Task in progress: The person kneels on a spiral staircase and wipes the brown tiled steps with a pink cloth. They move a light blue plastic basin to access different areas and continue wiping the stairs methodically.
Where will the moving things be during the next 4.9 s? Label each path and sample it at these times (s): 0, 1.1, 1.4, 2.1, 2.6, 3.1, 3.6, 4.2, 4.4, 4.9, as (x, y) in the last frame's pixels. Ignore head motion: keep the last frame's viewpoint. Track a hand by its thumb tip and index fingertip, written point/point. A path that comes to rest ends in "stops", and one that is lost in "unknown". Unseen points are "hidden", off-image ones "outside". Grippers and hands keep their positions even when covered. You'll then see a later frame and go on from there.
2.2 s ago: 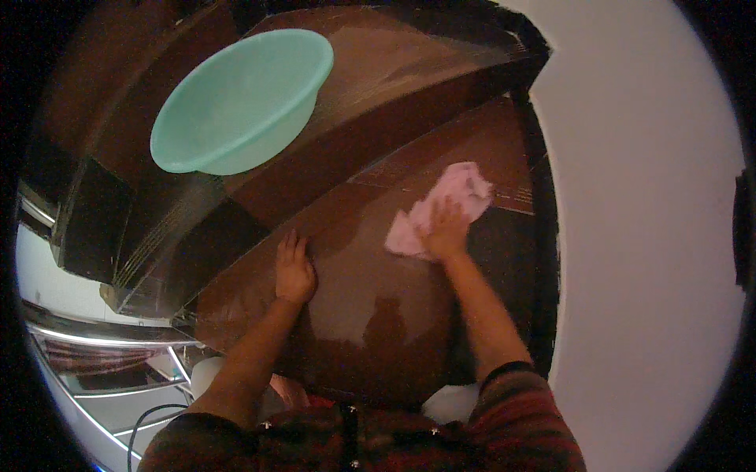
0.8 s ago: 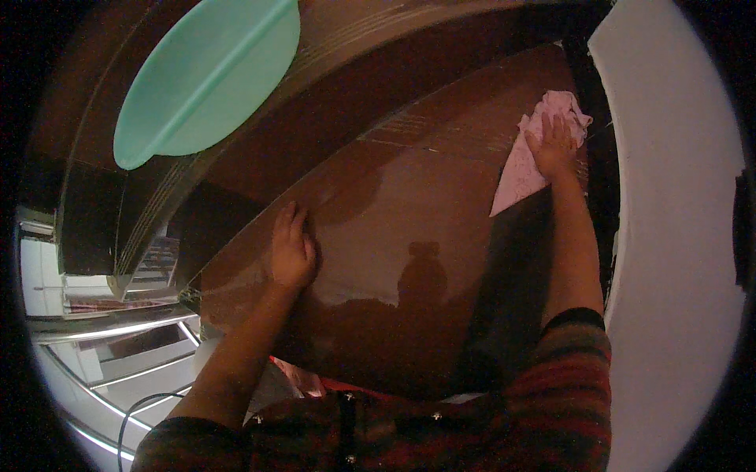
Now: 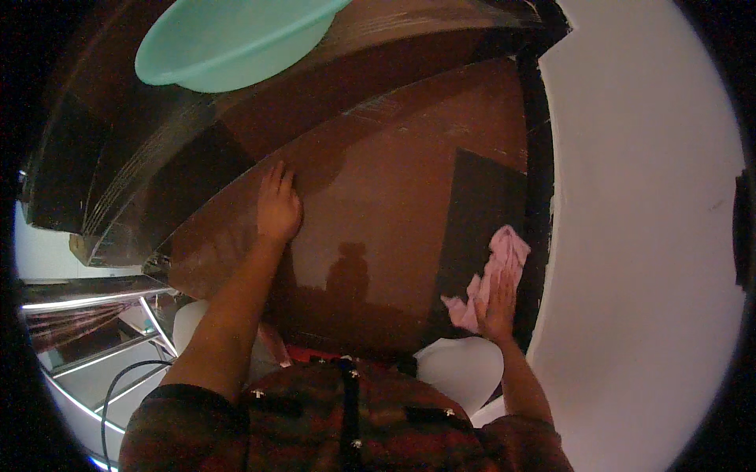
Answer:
pink cloth: (491, 277) (528, 165) (517, 237) (430, 174) (358, 166) (245, 173) (422, 94) (329, 123) (415, 95) (335, 150)
left hand: (291, 193)/(290, 171) (290, 196)/(289, 173) (300, 197)/(295, 173) (313, 195)/(307, 173) (318, 201)/(311, 175) (321, 201)/(313, 178) (317, 202)/(310, 174) (313, 199)/(304, 175) stops
right hand: (476, 296)/(495, 270) (529, 167)/(531, 151) (516, 234)/(522, 210) (490, 148)/(484, 153) (371, 175)/(373, 137) (255, 175)/(242, 153) (437, 54)/(439, 53) (336, 110)/(341, 90) (423, 67)/(438, 52) (322, 171)/(321, 147)

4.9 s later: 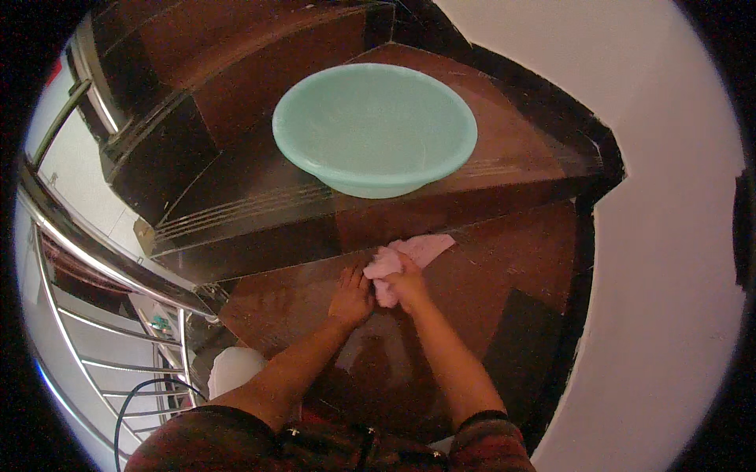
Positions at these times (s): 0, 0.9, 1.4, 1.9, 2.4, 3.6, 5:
pink cloth: (402, 261) (528, 151) (451, 288) (452, 290) (524, 282) (523, 317) (513, 322)
left hand: (370, 297)/(367, 272) (379, 298)/(377, 273) (377, 294)/(373, 275) (361, 287)/(362, 267) (361, 288)/(360, 266) (381, 285)/(378, 263) (360, 319)/(340, 276)
right hand: (386, 276)/(390, 254) (569, 136)/(563, 122) (419, 330)/(427, 297) (438, 326)/(443, 296) (487, 304)/(507, 283) (495, 333)/(513, 316) (477, 347)/(495, 326)

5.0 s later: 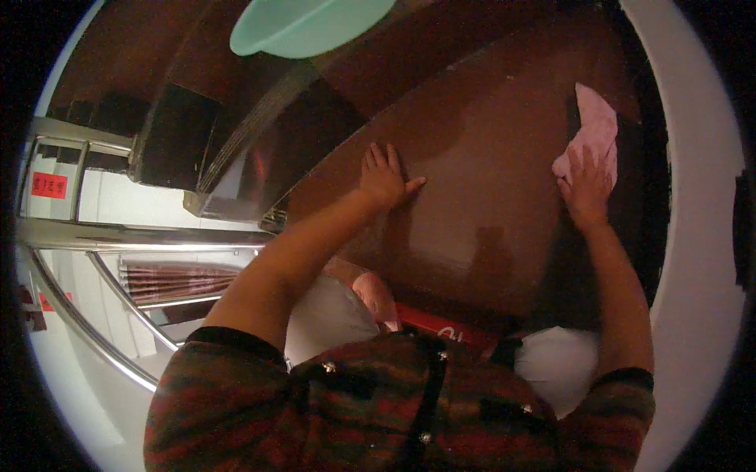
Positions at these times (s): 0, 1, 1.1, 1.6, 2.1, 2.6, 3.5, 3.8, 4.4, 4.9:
pink cloth: (591, 139) (588, 136) (585, 132) (521, 246) (488, 385) (621, 341) (648, 298) (636, 72) outside (522, 25)
light blue plastic basin: (310, 19) (310, 19) (310, 19) (310, 19) (310, 19) (310, 19) (310, 19) (310, 19) (310, 19) (337, 30)
left hand: (422, 180)/(386, 145) (405, 186)/(389, 151) (407, 188)/(392, 155) (409, 275)/(405, 245) (396, 318)/(393, 304) (370, 288)/(364, 277) (523, 283)/(515, 279) (332, 72)/(343, 89) (310, 160)/(325, 178) (324, 92)/(333, 108)
right hand: (563, 180)/(572, 147) (575, 184)/(574, 152) (574, 183)/(571, 151) (493, 309)/(498, 299) (507, 397)/(503, 382) (622, 354)/(620, 331) (648, 303)/(639, 299) (666, 102)/(645, 87) outside (543, 23)/(528, 22)

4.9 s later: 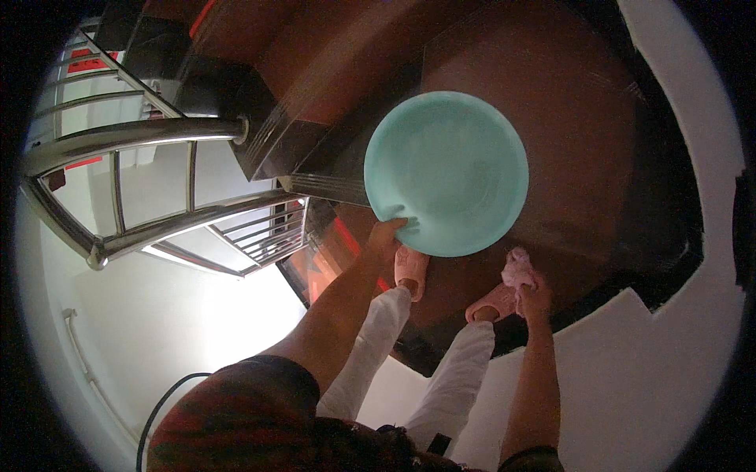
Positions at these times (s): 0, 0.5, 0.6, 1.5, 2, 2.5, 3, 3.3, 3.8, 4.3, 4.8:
pink cloth: (517, 271) (540, 261) (558, 253) (596, 215) (445, 179) (470, 154) (456, 118) (378, 144) (371, 169) (374, 169) (378, 159)
light blue plastic basin: (445, 173) (498, 113) (514, 98) (549, 75) stops
left hand: (405, 220)/(406, 212) (453, 171)/(447, 161) (468, 147)/(460, 138) (479, 152)/(479, 144) (428, 193)/(423, 173) (486, 168)/(470, 136) (459, 130)/(456, 101) (386, 146)/(370, 124) (375, 174)/(358, 157) (378, 175)/(363, 156) (385, 168)/(367, 149)
right hand: (521, 286)/(524, 272) (550, 274)/(555, 256) (568, 266)/(574, 249) (560, 216)/(584, 199) (418, 212)/(420, 187) (564, 197)/(571, 179) (560, 202)/(568, 183) (559, 203)/(568, 184) (560, 203)/(569, 184) (564, 208)/(571, 189) (552, 196)/(566, 178)

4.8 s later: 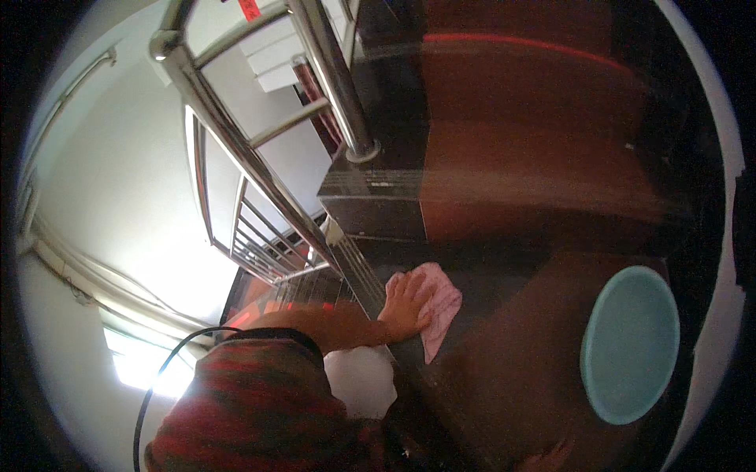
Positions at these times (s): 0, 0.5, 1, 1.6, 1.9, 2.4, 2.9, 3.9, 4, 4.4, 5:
pink cloth: (430, 302) (401, 280) (399, 309) (507, 448) (504, 444) (544, 462) outside outside outside outside (629, 407)
left hand: (427, 314)/(431, 285) (396, 288)/(404, 265) (390, 322)/(412, 304) (480, 459)/(515, 454) (500, 353)/(520, 339) (486, 340)/(510, 325) (486, 341)/(509, 325) (483, 334)/(507, 320) stops
right hand: (541, 444)/(563, 435) (541, 452)/(559, 442) (545, 446)/(564, 432) (545, 447)/(561, 434) (495, 432)/(504, 420) (535, 443)/(543, 433) outside outside outside outside (616, 397)/(636, 390)

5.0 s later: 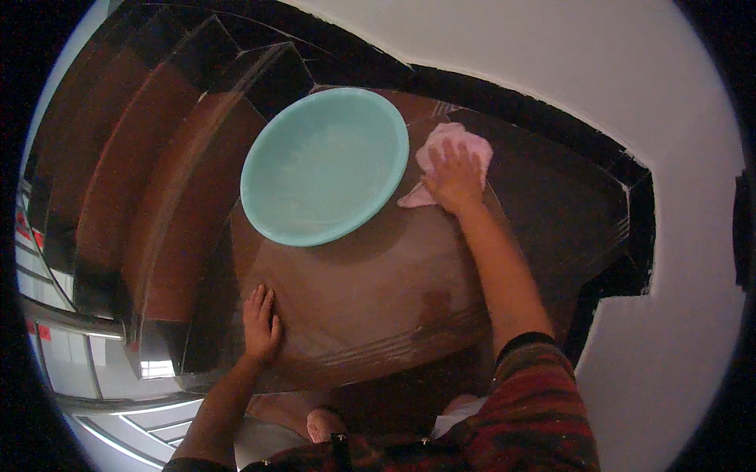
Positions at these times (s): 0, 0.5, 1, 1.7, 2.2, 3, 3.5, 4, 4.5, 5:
pink cloth: (451, 160) (504, 212) (559, 217) (356, 278) (356, 283) (309, 271) (223, 320) (217, 341) stops
light blue plastic basin: (325, 166) (325, 166) (325, 166) (325, 166) (325, 166) (325, 166) (325, 166) (325, 166) (322, 164) (386, 162)
left hand: (274, 319)/(269, 292) (275, 317)/(270, 292) (280, 317)/(274, 292) (289, 312)/(281, 287) (298, 302)/(287, 281) (352, 280)/(343, 253) (239, 308)/(225, 291) (227, 326)/(213, 314) stops
right hand: (427, 178)/(434, 149) (492, 234)/(495, 203) (539, 223)/(553, 197) (357, 310)/(340, 278) (459, 261)/(456, 234) unknown

